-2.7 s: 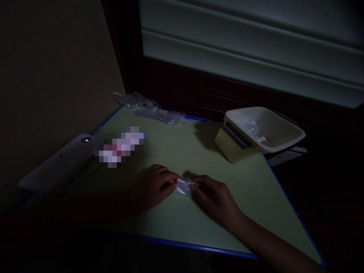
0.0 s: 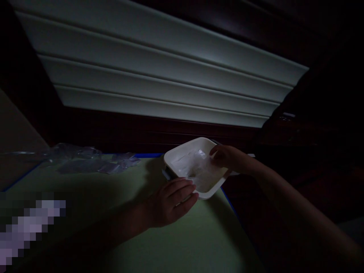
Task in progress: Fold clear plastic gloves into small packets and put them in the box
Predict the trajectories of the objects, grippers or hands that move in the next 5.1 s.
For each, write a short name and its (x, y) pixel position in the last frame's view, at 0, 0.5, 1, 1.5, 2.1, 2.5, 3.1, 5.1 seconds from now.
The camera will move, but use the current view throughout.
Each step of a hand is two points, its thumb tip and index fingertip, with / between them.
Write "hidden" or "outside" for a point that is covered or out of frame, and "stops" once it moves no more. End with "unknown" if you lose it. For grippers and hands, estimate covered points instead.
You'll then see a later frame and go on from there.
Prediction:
folded clear plastic glove packet: (204, 157) (195, 162) (198, 165) hidden hidden hidden hidden hidden
clear plastic glove: (80, 166) (80, 166) (80, 166) (80, 166) (80, 166) (76, 172) (76, 181) (96, 272)
left hand: (190, 201)/(198, 198) (189, 204)/(197, 201) (189, 204)/(197, 201) (175, 212)/(185, 201) (82, 254)/(92, 239) (82, 256)/(91, 243) (81, 252)/(92, 241) (76, 248)/(73, 254)
right hand: (210, 162)/(209, 158) (202, 169)/(197, 165) (208, 182)/(203, 178) (186, 159)/(185, 163) (88, 197)/(92, 188) (79, 190)/(83, 180) (82, 194)/(86, 183) outside/(135, 266)

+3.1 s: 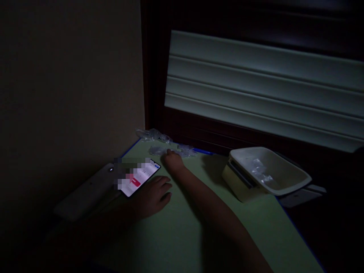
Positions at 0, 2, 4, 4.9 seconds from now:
clear plastic glove: (160, 152) (202, 199) (195, 204) (194, 206)
left hand: (169, 194)/(173, 191) (181, 186)/(174, 189) unknown
right hand: (162, 162)/(163, 156) (219, 209)/(219, 209) (213, 179)/(216, 178) (221, 222)/(214, 197)

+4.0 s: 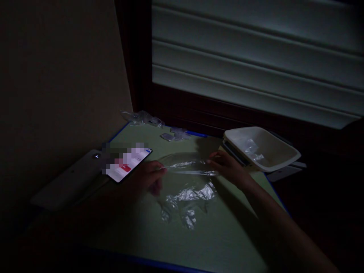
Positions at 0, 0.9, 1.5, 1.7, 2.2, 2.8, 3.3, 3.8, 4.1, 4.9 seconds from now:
clear plastic glove: (187, 186) (186, 187) (189, 189) (187, 187) (180, 184) (182, 183) (183, 185) (188, 187) (188, 182) (186, 177)
right hand: (205, 160)/(208, 160) (212, 199)/(206, 178) (183, 231)/(176, 226) (166, 235)/(160, 227) (180, 195)/(179, 199) (184, 201)/(175, 198) (190, 207)/(181, 201) (180, 239)/(176, 233) (186, 217)/(185, 225) (182, 194)/(176, 190)

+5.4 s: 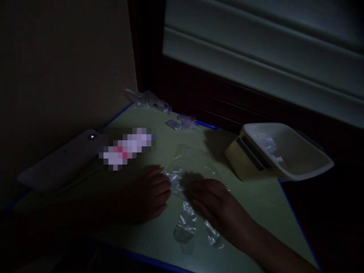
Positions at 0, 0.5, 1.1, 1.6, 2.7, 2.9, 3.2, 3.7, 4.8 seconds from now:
clear plastic glove: (191, 184) (195, 188) (192, 183) (190, 183) (193, 179) (192, 177) (190, 176) (189, 174) (199, 181)
left hand: (169, 205)/(170, 199) (177, 211)/(176, 205) (177, 209)/(180, 205) unknown
right hand: (193, 201)/(185, 193) (190, 258)/(185, 238) (198, 189)/(194, 193) (194, 181)/(187, 167) (204, 222)/(198, 223) (202, 212)/(195, 213) (198, 195)/(198, 187) (196, 193)/(188, 191) (226, 221)/(215, 214)

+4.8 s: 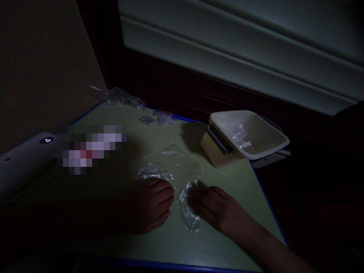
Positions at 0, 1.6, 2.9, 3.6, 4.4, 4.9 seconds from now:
clear plastic glove: (173, 174) (167, 177) (166, 181) (162, 184) (160, 184) (159, 184)
left hand: (172, 210)/(174, 204) (168, 228)/(171, 221) (154, 209)/(154, 189) (145, 174)/(153, 166) (153, 159)/(153, 145) unknown
right hand: (198, 209)/(189, 204) (175, 188)/(178, 180) (195, 189)/(185, 177) (190, 166)/(184, 160) (180, 160)/(182, 151) (178, 164)/(179, 156)

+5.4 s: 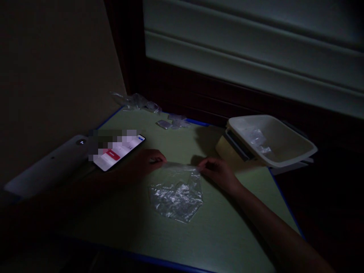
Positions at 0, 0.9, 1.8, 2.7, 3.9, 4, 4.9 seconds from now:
clear plastic glove: (176, 192) (172, 195) (173, 192) (171, 197) (168, 197) (169, 196) (173, 194)
left hand: (164, 162)/(165, 165) (154, 171)/(163, 171) (159, 170)/(167, 167) (162, 172)/(164, 172) (157, 183)/(160, 187) (157, 182)/(158, 186) (166, 195)/(170, 176)
right hand: (198, 168)/(198, 170) (182, 177)/(171, 168) (192, 171)/(193, 172) (193, 183)/(194, 184) (180, 194)/(170, 186) (188, 195)/(178, 188) (190, 182)/(187, 178)

